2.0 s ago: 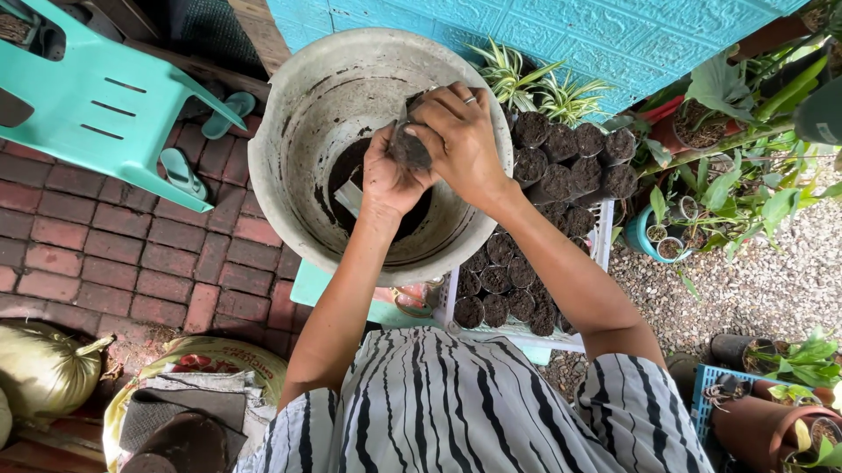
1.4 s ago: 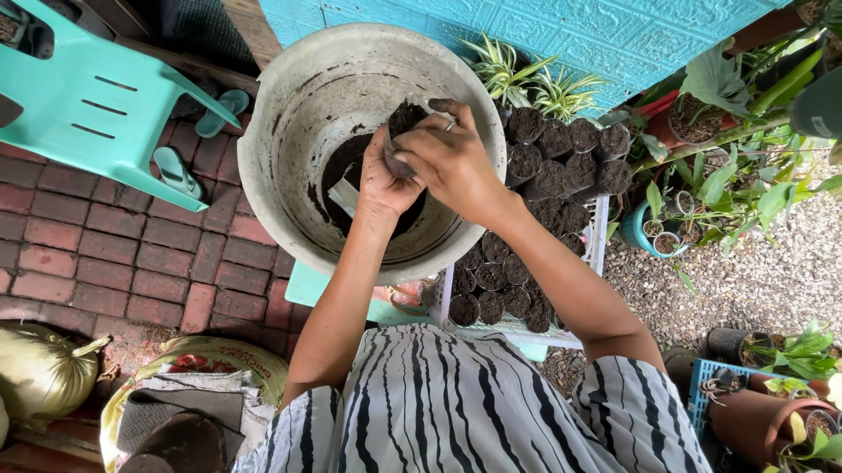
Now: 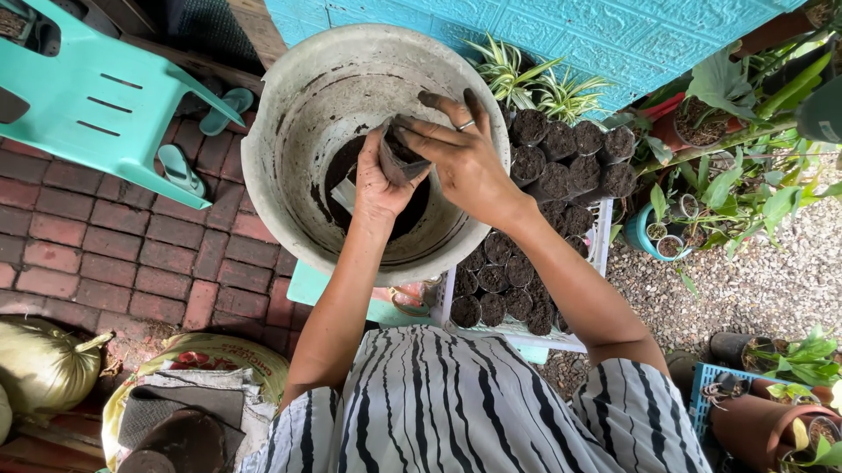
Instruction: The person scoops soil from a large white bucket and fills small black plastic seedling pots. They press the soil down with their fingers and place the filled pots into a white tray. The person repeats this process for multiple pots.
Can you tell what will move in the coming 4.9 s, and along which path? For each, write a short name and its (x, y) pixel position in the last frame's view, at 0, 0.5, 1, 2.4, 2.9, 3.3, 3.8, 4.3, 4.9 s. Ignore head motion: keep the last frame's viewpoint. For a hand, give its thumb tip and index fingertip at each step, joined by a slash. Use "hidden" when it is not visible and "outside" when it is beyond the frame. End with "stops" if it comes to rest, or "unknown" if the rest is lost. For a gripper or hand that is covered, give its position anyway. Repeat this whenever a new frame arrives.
left hand: (379, 128)/(397, 125) (370, 126)/(389, 122) (388, 135)/(409, 133) (372, 127)/(390, 125) (357, 130)/(377, 126) (380, 134)/(409, 141) (386, 132)/(396, 140) (366, 137)/(384, 133) (379, 132)/(405, 122)
right hand: (438, 158)/(403, 136) (427, 123)/(435, 101) (409, 132)/(409, 129) (390, 151)/(395, 124) (407, 147)/(432, 137) (420, 141)/(436, 136) (398, 149)/(412, 130) (414, 130)/(422, 113) (409, 131)/(416, 128)

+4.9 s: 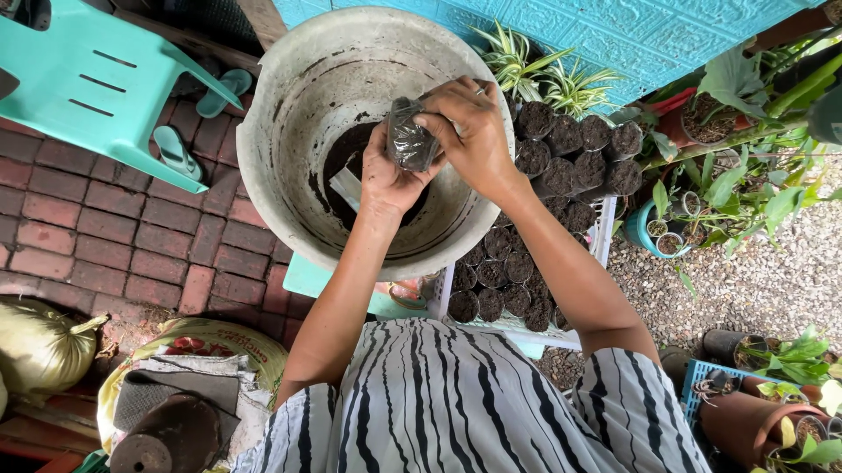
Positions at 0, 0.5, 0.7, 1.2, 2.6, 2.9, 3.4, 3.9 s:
left hand: (387, 120)/(414, 110) (392, 108)/(417, 103) (391, 105)/(425, 103) (391, 97)/(413, 107) (392, 103)/(419, 110) (385, 104)/(402, 103) (395, 113)/(420, 120) (383, 110)/(405, 113)
right hand: (419, 120)/(427, 116) (415, 116)/(437, 103) (421, 110)/(437, 111) (422, 123)/(434, 121) (425, 147)/(435, 136) (416, 134)/(426, 123) (422, 149)/(442, 143) (409, 156)/(426, 125)

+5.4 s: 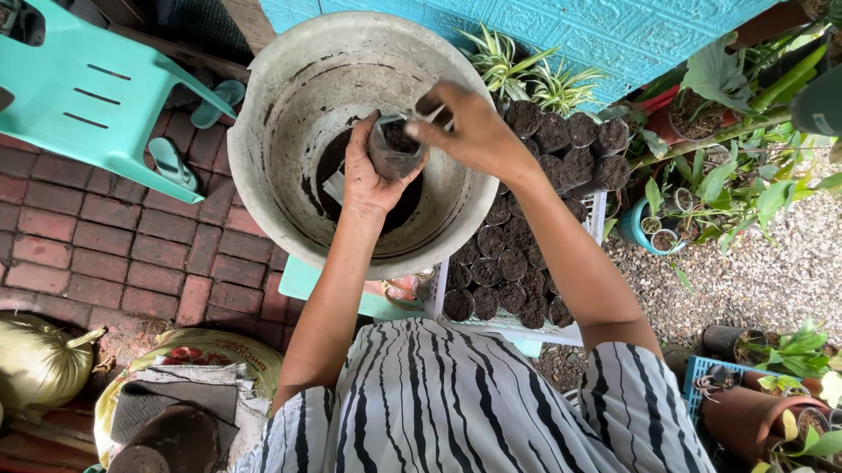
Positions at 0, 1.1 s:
right hand: (409, 131)/(424, 117) (400, 139)/(394, 123)

